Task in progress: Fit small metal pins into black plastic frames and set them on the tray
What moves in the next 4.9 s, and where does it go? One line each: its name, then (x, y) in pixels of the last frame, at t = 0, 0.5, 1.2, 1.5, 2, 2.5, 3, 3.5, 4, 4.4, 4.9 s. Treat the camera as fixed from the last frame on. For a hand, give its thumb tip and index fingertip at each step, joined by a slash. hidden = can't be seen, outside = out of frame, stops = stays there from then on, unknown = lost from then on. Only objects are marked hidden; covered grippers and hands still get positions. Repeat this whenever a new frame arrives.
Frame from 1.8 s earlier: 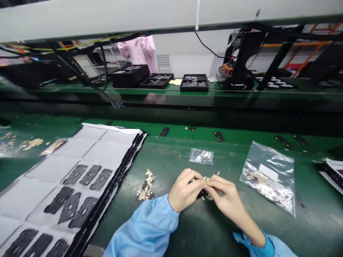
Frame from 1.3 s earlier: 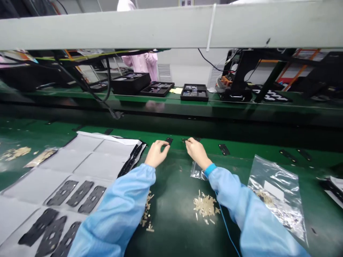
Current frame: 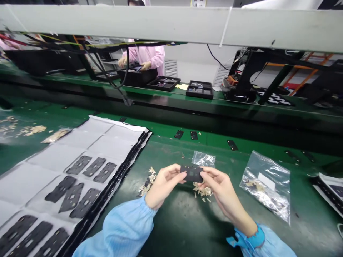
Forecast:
black plastic frame: (192, 173) (173, 213) (136, 188) (141, 184) (141, 181) (131, 182) (140, 196) (180, 191) (203, 179) (197, 180) (196, 182)
small metal pin with yellow film: hidden hidden hidden hidden hidden hidden (153, 200) (193, 191) (214, 181) (209, 182) (207, 183)
left hand: (187, 173)/(188, 172) (185, 215)/(190, 222) (145, 186)/(143, 187) (147, 183)/(144, 187) (149, 181)/(147, 183) (147, 185)/(142, 186) (159, 204)/(152, 200) (194, 191)/(193, 195) (215, 183)/(209, 187) (209, 185)/(205, 189) (205, 184)/(202, 189)
right hand: (202, 173)/(197, 170) (179, 202)/(173, 200) (188, 197)/(189, 200) (190, 194)/(190, 195) (190, 192)/(190, 192) (178, 194)/(177, 194) (153, 203)/(154, 200) (195, 195)/(196, 192) (218, 183)/(217, 183) (212, 183)/(212, 184) (213, 187)/(207, 189)

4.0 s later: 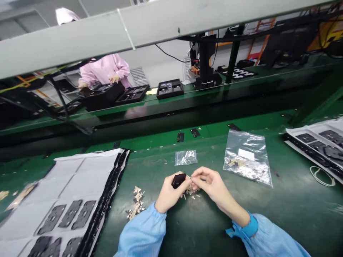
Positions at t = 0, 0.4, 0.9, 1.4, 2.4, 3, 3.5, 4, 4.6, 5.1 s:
black plastic frame: (179, 180) (176, 183) (178, 185) (177, 186) (179, 188) (179, 188) (180, 189) (179, 187) (176, 184) (178, 186)
small metal pin with yellow film: (190, 178) (187, 180) (188, 181) (186, 182) (188, 186) stops
left hand: (192, 179)/(189, 184) (189, 183)/(187, 188) (187, 183)/(186, 188) (186, 184)/(185, 190) (186, 187)/(186, 193) (188, 187)/(187, 192) (186, 187)/(186, 193) (186, 186)/(187, 191) (187, 186)/(185, 188) (188, 187)/(187, 190)
right hand: (192, 179)/(194, 178) (188, 181)/(191, 181) (192, 183)/(189, 186) (190, 185)/(184, 187) (190, 187)/(188, 192) (191, 187)/(190, 193) (191, 189)/(190, 194) (190, 186)/(188, 190) (197, 178)/(194, 180) (188, 185)/(188, 188)

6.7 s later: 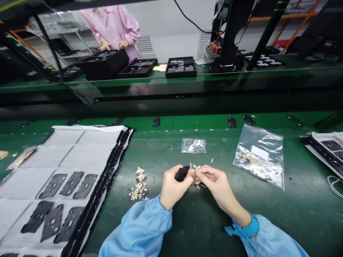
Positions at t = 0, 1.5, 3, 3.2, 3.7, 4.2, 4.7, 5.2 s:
black plastic frame: (182, 173) (186, 174) (183, 171) (183, 175) (184, 163) (184, 163) (184, 164) (187, 166)
small metal pin with yellow film: (194, 172) (192, 172) (199, 170) (203, 169) (192, 171) (191, 171) (192, 171) (196, 174)
left hand: (190, 174)/(190, 177) (192, 173)/(192, 175) (195, 172)/(196, 171) (186, 169)/(187, 167) (185, 163)/(183, 159) (187, 163)/(184, 159) (186, 164)/(184, 158) (189, 166)/(187, 160)
right hand: (197, 173)/(195, 176) (207, 164)/(206, 166) (201, 171)/(201, 172) (204, 169)/(203, 171) (202, 171)/(194, 172) (201, 171)/(194, 172) (202, 170)/(195, 171) (198, 174)/(196, 174)

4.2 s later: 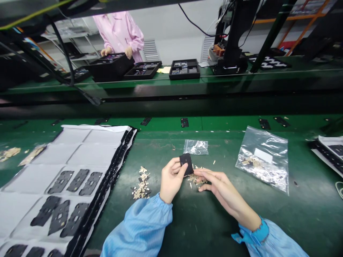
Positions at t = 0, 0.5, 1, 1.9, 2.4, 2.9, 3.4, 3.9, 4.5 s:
black plastic frame: (186, 164) (186, 164) (189, 167) (189, 167) (190, 167) (190, 167) (188, 166) (193, 177) (196, 176)
left hand: (189, 164)/(186, 160) (189, 164)/(186, 159) (191, 166)/(189, 161) (192, 166)/(189, 161) (191, 167)/(189, 161) (191, 167)/(190, 161) (188, 166)/(188, 161) (194, 173)/(197, 173) (194, 177)/(198, 176)
right hand: (203, 172)/(196, 172) (204, 172)/(198, 172) (200, 175)/(198, 175) (199, 174)/(197, 175) (199, 175)/(198, 176) (200, 175)/(199, 176) (199, 176)/(197, 169) (202, 177)/(196, 177) (208, 179)/(197, 177)

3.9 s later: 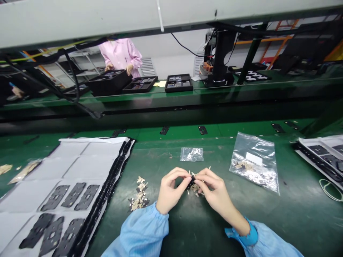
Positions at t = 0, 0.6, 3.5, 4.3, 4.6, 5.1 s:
black plastic frame: (189, 181) (191, 180) (95, 227) (128, 211) (123, 210) (169, 189)
small metal pin with yellow film: hidden hidden hidden (132, 199) (139, 193) (180, 183)
left hand: (190, 178)/(192, 178) (189, 182)/(193, 181) (91, 222)/(100, 205) (130, 211)/(134, 206) (130, 201)/(136, 199) (181, 184)/(182, 192)
right hand: (197, 181)/(192, 181) (202, 183)/(192, 182) (128, 207)/(126, 205) (131, 198)/(133, 198) (139, 192)/(143, 186) (181, 185)/(184, 184)

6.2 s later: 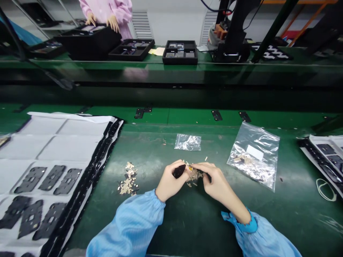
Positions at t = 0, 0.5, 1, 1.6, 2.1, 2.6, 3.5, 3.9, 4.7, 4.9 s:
black plastic frame: (179, 171) (181, 174) (181, 176) (179, 175) (180, 173) (181, 176) (177, 170) (178, 170) (180, 161) (181, 162)
left hand: (189, 171)/(189, 175) (191, 172)/(192, 174) (191, 173)/(194, 173) (192, 174)/(194, 175) (186, 169)/(190, 170) (189, 171)/(193, 169) (190, 168)/(193, 170) (191, 170)/(194, 172) (182, 160)/(179, 155) (182, 161)/(180, 156)
right hand: (202, 173)/(190, 166) (196, 171)/(195, 173) (196, 172)/(195, 174) (195, 173)/(192, 174) (206, 162)/(205, 162) (198, 167)/(198, 169) (199, 168)/(197, 167) (197, 170)/(197, 172) (197, 168)/(189, 169) (196, 168)/(189, 170)

